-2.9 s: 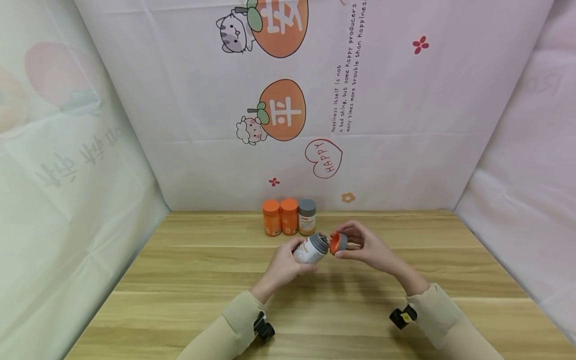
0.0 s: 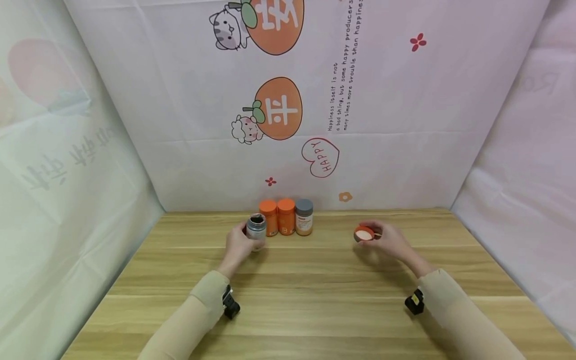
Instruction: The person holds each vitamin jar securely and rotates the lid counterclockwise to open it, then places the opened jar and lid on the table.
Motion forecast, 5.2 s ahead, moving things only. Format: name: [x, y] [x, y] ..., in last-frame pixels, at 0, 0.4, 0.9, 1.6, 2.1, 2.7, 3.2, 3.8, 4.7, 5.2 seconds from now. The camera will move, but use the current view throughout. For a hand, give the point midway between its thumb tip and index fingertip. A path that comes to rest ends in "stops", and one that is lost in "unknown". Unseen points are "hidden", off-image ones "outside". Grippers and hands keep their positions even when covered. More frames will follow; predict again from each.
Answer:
white-labeled vitamin jar: [256, 228] [248, 229] [242, 228] [238, 225] [236, 224] [235, 224] stops
gray lid with orange interior: [364, 235] [367, 233] [373, 232] [379, 230] [384, 229] stops
left hand: [264, 234] [257, 232] [251, 229] [245, 226] [244, 225] [243, 225] [242, 225] [241, 223] stops
right hand: [366, 234] [369, 232] [374, 230] [380, 228] [384, 227] [385, 226] [387, 225] [388, 224] [390, 224] [395, 227]

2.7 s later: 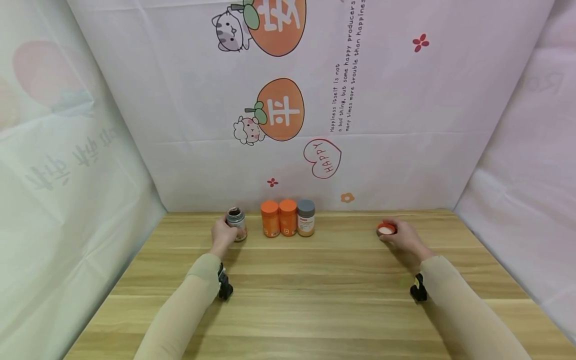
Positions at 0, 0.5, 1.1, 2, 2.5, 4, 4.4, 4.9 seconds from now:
left hand: [245, 226] [244, 225] [243, 223] [241, 222] [239, 224] [258, 231] [264, 231] [267, 227]
right hand: [387, 227] [389, 227] [390, 226] [392, 225] [397, 228] [387, 241] [377, 243] [367, 244]

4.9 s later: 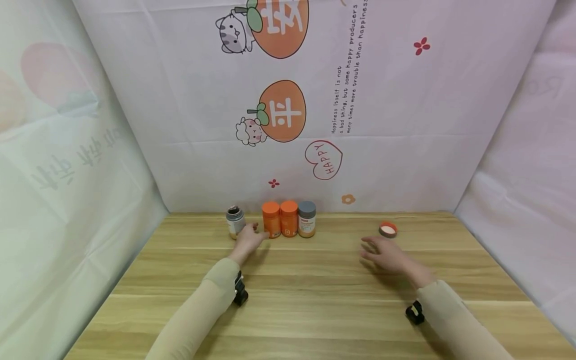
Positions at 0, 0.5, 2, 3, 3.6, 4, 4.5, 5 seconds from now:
orange vitamin jar: [271, 220] [271, 220] [270, 222] [284, 229] [296, 238] [303, 247] [308, 253] [313, 259]
left hand: [268, 228] [273, 225] [278, 225] [287, 237] [299, 248] [305, 255] [310, 262] [318, 267]
right hand: [368, 245] [358, 247] [355, 250] [352, 250] [344, 247] [340, 247] [335, 246] [331, 244]

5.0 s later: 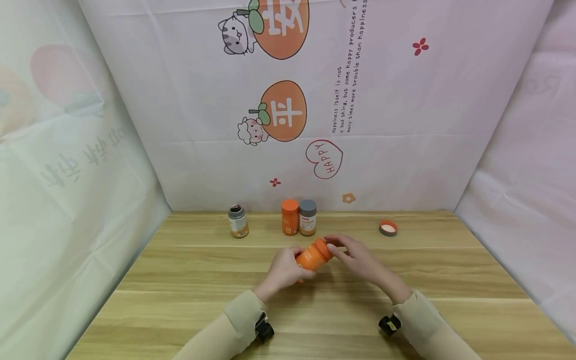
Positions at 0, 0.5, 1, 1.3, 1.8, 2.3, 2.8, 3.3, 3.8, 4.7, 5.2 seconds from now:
orange vitamin jar: [313, 256] [315, 261] [317, 264] [316, 265] [316, 266] [315, 270] [314, 272] [314, 271] [315, 270] [314, 264] [313, 264]
left hand: [318, 265] [321, 270] [323, 270] [323, 270] [324, 272] [324, 279] [324, 280] [323, 278] [323, 279] [319, 268] [320, 269]
right hand: [331, 242] [326, 245] [325, 251] [325, 253] [327, 256] [326, 260] [326, 261] [327, 259] [326, 253] stops

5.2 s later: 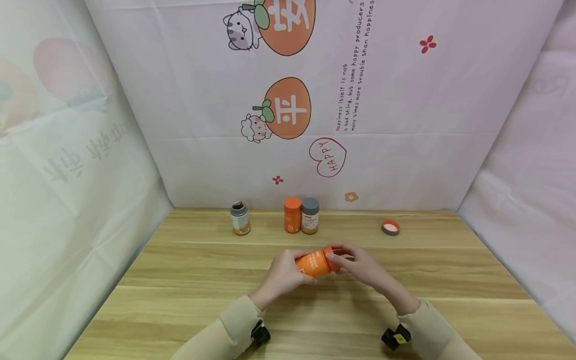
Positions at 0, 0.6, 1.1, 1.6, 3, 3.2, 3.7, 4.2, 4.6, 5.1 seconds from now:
right hand: [332, 253] [334, 259] [337, 264] [336, 259] [336, 254] [336, 255] [336, 260] [338, 261] [337, 252] [338, 252]

